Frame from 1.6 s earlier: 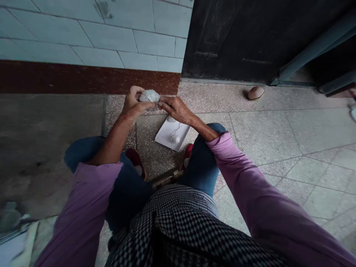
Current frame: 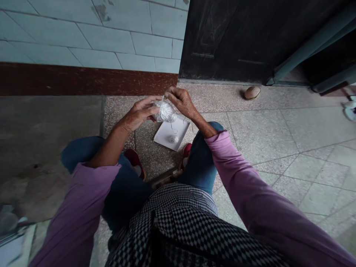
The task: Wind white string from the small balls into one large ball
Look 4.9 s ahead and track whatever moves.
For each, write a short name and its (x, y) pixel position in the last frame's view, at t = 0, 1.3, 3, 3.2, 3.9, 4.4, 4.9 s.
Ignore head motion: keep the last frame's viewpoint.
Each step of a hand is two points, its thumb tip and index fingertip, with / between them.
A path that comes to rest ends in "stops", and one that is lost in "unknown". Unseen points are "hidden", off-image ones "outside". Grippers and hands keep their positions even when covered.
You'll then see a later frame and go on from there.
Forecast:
large white string ball: (163, 111) (143, 99) hidden hidden (122, 81) (132, 84) (158, 104)
left hand: (161, 110)/(161, 100) (153, 99)/(141, 96) unknown
right hand: (155, 88)/(166, 100) (144, 102)/(159, 110) (234, 105)/(245, 113) unknown

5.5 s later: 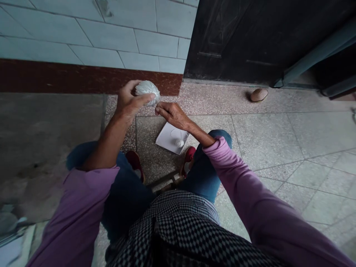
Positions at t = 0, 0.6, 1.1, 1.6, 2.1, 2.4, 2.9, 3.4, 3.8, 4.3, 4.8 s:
large white string ball: (147, 93) (161, 119) (134, 101) (119, 82) (159, 117) (159, 113) (142, 92) (142, 96) (159, 110) (161, 110) (148, 96)
left hand: (155, 95)/(144, 85) (162, 118)/(163, 116) (117, 91)/(135, 81) (114, 76)/(109, 73) (163, 116)/(163, 109) (160, 114)/(163, 103) (148, 93)/(133, 87) (155, 99)/(137, 87) (163, 114)/(159, 102) (165, 109)/(158, 101) (151, 96)/(146, 94)
right hand: (146, 107)/(158, 116) (150, 93)/(173, 106) (154, 93)/(167, 107) (138, 119)/(156, 130) (164, 78)/(175, 101) (154, 86)/(171, 105) (140, 112)/(155, 121) (142, 105)/(157, 117) (156, 87)/(169, 103) (152, 90)/(167, 99) (148, 97)/(158, 108)

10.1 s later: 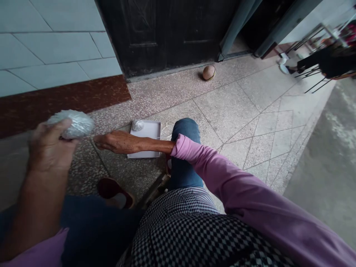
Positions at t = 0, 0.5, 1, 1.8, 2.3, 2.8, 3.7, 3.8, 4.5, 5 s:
large white string ball: (72, 124) (100, 134) (88, 128) (107, 137) (94, 133) (81, 129) outside outside (15, 117) (38, 117)
left hand: (78, 119)/(57, 124) (104, 136)/(94, 128) (92, 125)/(87, 120) (106, 133)/(100, 129) (91, 136)/(80, 123) (97, 129)/(75, 121) outside outside unknown
right hand: (98, 146)/(103, 154) (98, 119)/(106, 124) (80, 124)/(92, 127) (93, 108)/(108, 122) (97, 122)/(111, 130) (83, 136)/(106, 143) (74, 127)/(109, 135) (78, 125)/(112, 133) (186, 85)/(196, 94) (156, 93)/(163, 98)

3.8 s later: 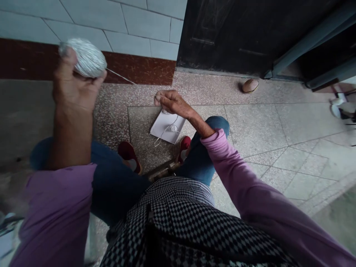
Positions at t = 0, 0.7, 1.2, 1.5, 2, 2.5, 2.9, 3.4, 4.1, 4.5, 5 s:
large white string ball: (84, 58) (104, 65) (118, 70) (127, 73) (137, 81) (147, 92) (129, 76) (150, 96) (153, 97) (133, 79) (141, 91)
right hand: (142, 87)/(157, 104) (231, 88)/(237, 100) (200, 86)/(204, 92) (130, 74)/(136, 83) (136, 84)/(151, 97) (143, 80)/(158, 91) (130, 101)/(146, 109) (140, 71)/(158, 87) (139, 72)/(160, 86) (131, 83)/(150, 95) (133, 80)/(153, 89)

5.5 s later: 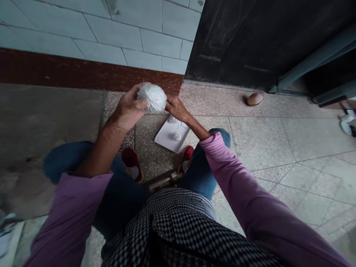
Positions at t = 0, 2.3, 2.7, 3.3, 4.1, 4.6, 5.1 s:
large white string ball: (152, 99) hidden (44, 71) (140, 85) (156, 98) (145, 93) (160, 112)
right hand: (143, 96)/(162, 108) (188, 89)/(197, 99) (211, 101)/(211, 105) (131, 103)/(146, 113) (149, 90)/(167, 101) (141, 110)/(155, 115) (149, 91)/(168, 102)

